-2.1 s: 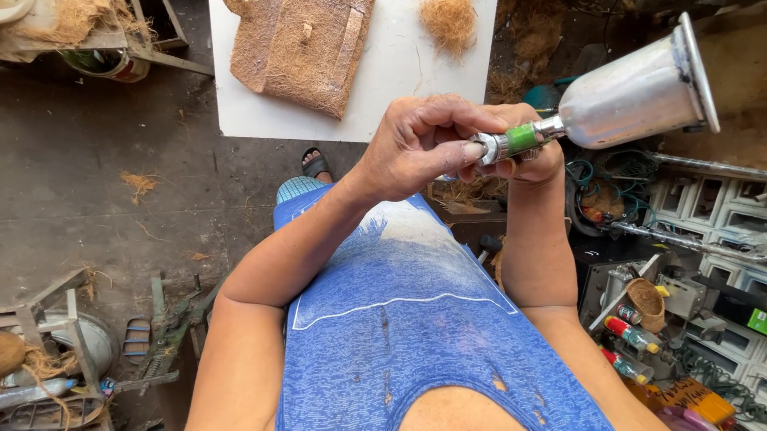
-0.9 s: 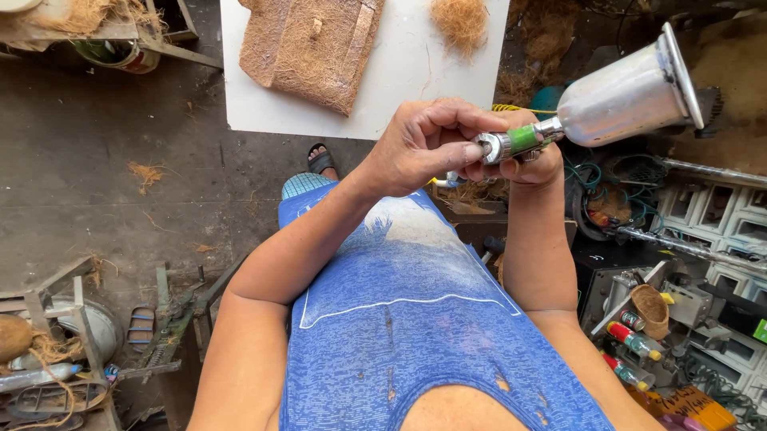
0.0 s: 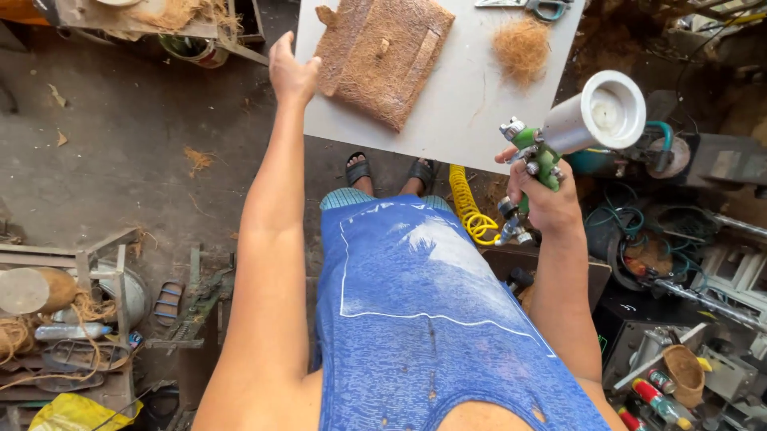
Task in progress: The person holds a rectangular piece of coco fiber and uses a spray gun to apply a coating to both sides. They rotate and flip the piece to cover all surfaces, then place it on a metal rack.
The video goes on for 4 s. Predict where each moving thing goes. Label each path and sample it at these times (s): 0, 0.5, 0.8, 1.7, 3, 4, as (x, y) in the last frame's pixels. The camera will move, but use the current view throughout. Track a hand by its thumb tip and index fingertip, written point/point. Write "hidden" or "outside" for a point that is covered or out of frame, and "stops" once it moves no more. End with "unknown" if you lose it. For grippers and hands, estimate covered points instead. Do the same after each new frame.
green spray gun with metal cup: (548, 151) (522, 151) (531, 99) outside outside outside
brown coco fiber pouch: (381, 57) (393, 36) outside outside outside outside
yellow coiled air hose: (469, 208) (459, 201) (482, 203) (612, 157) (628, 147) (602, 161)
left hand: (314, 59)/(288, 33) (347, 39)/(330, 37) (340, 3)/outside outside outside outside
right hand: (515, 163)/(510, 155) (493, 162)/(486, 160) (494, 115)/(493, 124) outside/(618, 1) outside (606, 20)/(609, 26)

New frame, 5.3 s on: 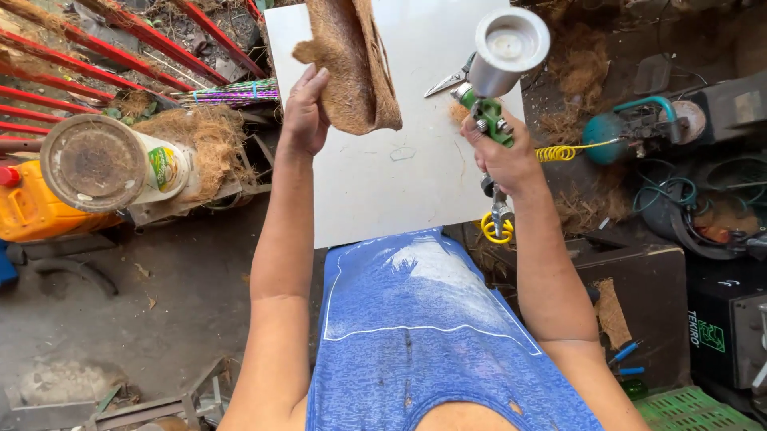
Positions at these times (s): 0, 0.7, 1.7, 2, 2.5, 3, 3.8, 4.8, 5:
green spray gun with metal cup: (488, 103) (409, 122) (392, 102) (384, 93) (398, 109) (395, 122) (481, 93) (460, 131) (481, 123)
brown coco fiber pouch: (351, 60) (352, 78) (327, 64) (327, 62) (314, 59) (305, 57) (383, 100) (338, 68) (345, 67)
yellow coiled air hose: (496, 226) (461, 235) (456, 227) (453, 223) (469, 221) (463, 222) (451, 223) (465, 236) (459, 235)
left hand: (324, 74)/(318, 64) (334, 104)/(340, 87) (350, 99)/(332, 79) (355, 103)/(340, 80) (334, 94)/(314, 74) (327, 96)/(316, 81) (327, 142)/(352, 129) (353, 110)/(348, 109) (348, 101)/(340, 95)
right hand: (462, 123)/(466, 117) (394, 146)/(409, 157) (379, 119)/(408, 135) (373, 110)/(402, 126) (393, 128)/(419, 143) (392, 143)/(407, 150) (448, 121)/(461, 98) (439, 141)/(453, 155) (456, 137)/(465, 143)

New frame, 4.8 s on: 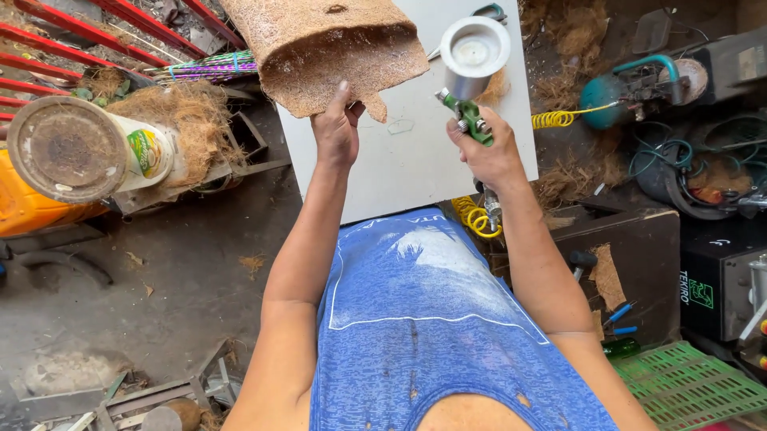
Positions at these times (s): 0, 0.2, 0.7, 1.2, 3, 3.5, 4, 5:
green spray gun with metal cup: (467, 105) (490, 96) (491, 91) (457, 71) (510, 72) (596, 129) outside outside
brown coco fiber pouch: (330, 38) (338, 37) (344, 79) (353, 79) hidden hidden outside outside
yellow coiled air hose: (475, 217) (468, 216) (473, 208) (447, 209) (464, 199) (535, 208) (604, 89) (602, 23)
left hand: (348, 85)/(343, 84) (344, 75)/(334, 69) (313, 78)/(310, 54) (337, 102)/(338, 86) unknown
right hand: (445, 117)/(460, 132) (463, 111)/(472, 118) (466, 106)/(468, 109) (430, 102)/(435, 97) (481, 82)/(480, 80) (574, 136)/(579, 129) outside outside

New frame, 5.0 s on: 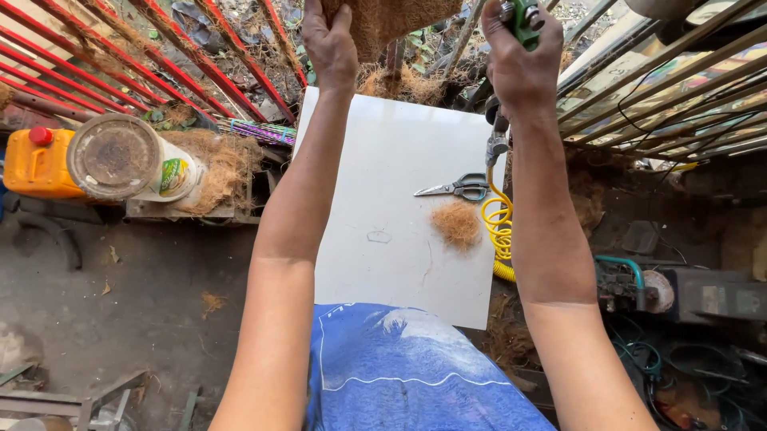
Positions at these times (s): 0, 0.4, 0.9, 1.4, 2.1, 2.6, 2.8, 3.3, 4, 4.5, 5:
green spray gun with metal cup: (523, 17) (549, 18) (464, 44) (486, 49) (494, 65) (459, 87) (496, 89) (525, 67) (537, 49) (541, 41) (431, 145)
brown coco fiber pouch: (395, 14) (393, 19) (382, 25) (380, 27) (378, 32) (382, 32) (389, 35) (384, 32) (383, 27) (391, 50) (368, 118)
yellow coiled air hose: (499, 227) (495, 215) (490, 218) (494, 223) (492, 227) (483, 225) (497, 230) (508, 229) (509, 211) (501, 210) (537, 271)
left hand: (345, 7)/outside (343, 5)/outside (343, 2)/outside outside (342, 3)/outside (342, 4)/outside outside (320, 4)/outside (315, 3)/outside (344, 35)/(356, 12) (350, 99)/(356, 77)
right hand: (490, 3)/(499, 35) (514, 7)/(532, 17) (441, 62)/(448, 77) (464, 63)/(473, 81) (470, 82)/(481, 103) (439, 104)/(451, 117) (471, 101)/(473, 110) (499, 82)/(503, 98) (544, 8)/(533, 8) (507, 29)/(505, 46) (417, 158)/(438, 169)

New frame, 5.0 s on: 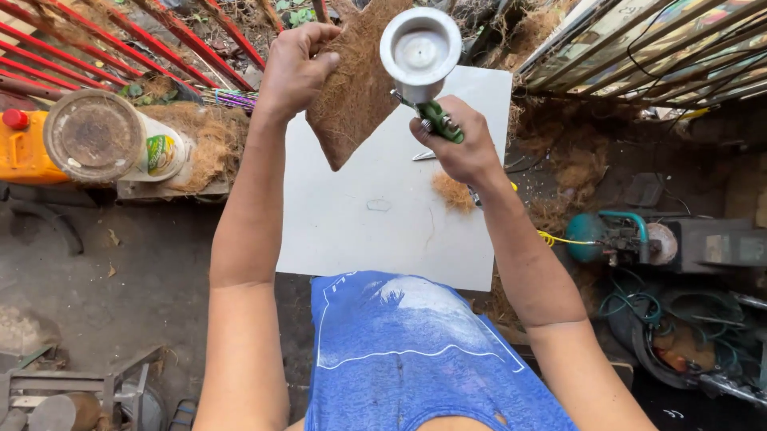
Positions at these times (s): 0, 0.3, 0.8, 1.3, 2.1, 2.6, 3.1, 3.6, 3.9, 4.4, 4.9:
green spray gun with metal cup: (428, 105) (448, 82) (451, 77) (438, 100) (503, 105) (543, 94) (565, 93) (549, 99) (451, 130) (478, 100) (457, 133)
brown coco fiber pouch: (357, 79) (340, 74) (347, 82) (348, 71) (401, 112) (438, 125) (449, 125) (357, 67) (339, 48) (338, 60) (332, 56)
yellow coiled air hose: (545, 237) (499, 238) (503, 242) (553, 251) (486, 219) (511, 208) (525, 213) (513, 205) (524, 206) (562, 242) (558, 240)
left hand: (336, 58)/(341, 32) (321, 59)/(332, 32) (319, 70)/(331, 45) (317, 60)/(311, 30) (429, 155)/(423, 136) (350, 169)/(391, 149) (354, 161)/(390, 144) (325, 95)/(340, 80) (305, 74)/(326, 62) (297, 80)/(317, 64) (288, 78)/(309, 62)
right hand: (413, 121)/(437, 132) (428, 102)/(444, 115) (431, 99)/(441, 111) (420, 116)/(429, 123) (478, 115)/(497, 123) (500, 115)/(518, 90) (531, 98)/(547, 78) (515, 105)/(510, 103) (433, 144)/(454, 155) (454, 115)/(461, 127) (437, 149)/(455, 154)

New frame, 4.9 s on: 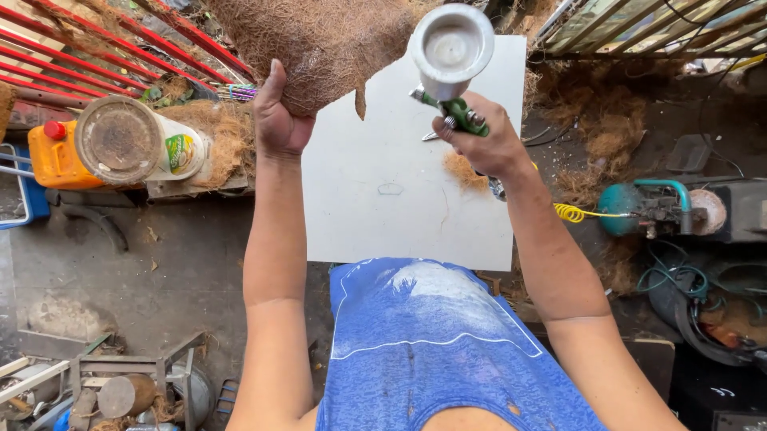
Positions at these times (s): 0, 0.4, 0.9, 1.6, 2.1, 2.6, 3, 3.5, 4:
green spray gun with metal cup: (452, 103) (437, 124) (475, 72) (510, 33) (478, 106) (535, 50) (542, 80) (515, 105) (451, 101)
brown coco fiber pouch: (318, 34) (307, 32) (310, 48) (329, 64) (311, 58) (403, 72) (421, 85) (417, 92) (344, 71)
yellow coiled air hose: (567, 212) (533, 180) (577, 215) (524, 175) (525, 208) (492, 177) (487, 180) (546, 212) (523, 210)
left hand: (273, 62)/(295, 43) (263, 58)/(284, 39) (262, 80)/(272, 55) (262, 97)/(272, 73) (276, 88)/(280, 61) (354, 119)/(380, 101) (366, 134)/(381, 115) (393, 130)/(393, 113) (364, 93)/(368, 85)
right hand: (431, 122)/(452, 127) (420, 139)/(429, 133) (452, 94)/(466, 104) (478, 49)/(493, 66) (459, 126)/(468, 130) (506, 60)/(497, 70) (489, 102)/(509, 85) (477, 116)/(493, 100) (430, 111)/(442, 122)

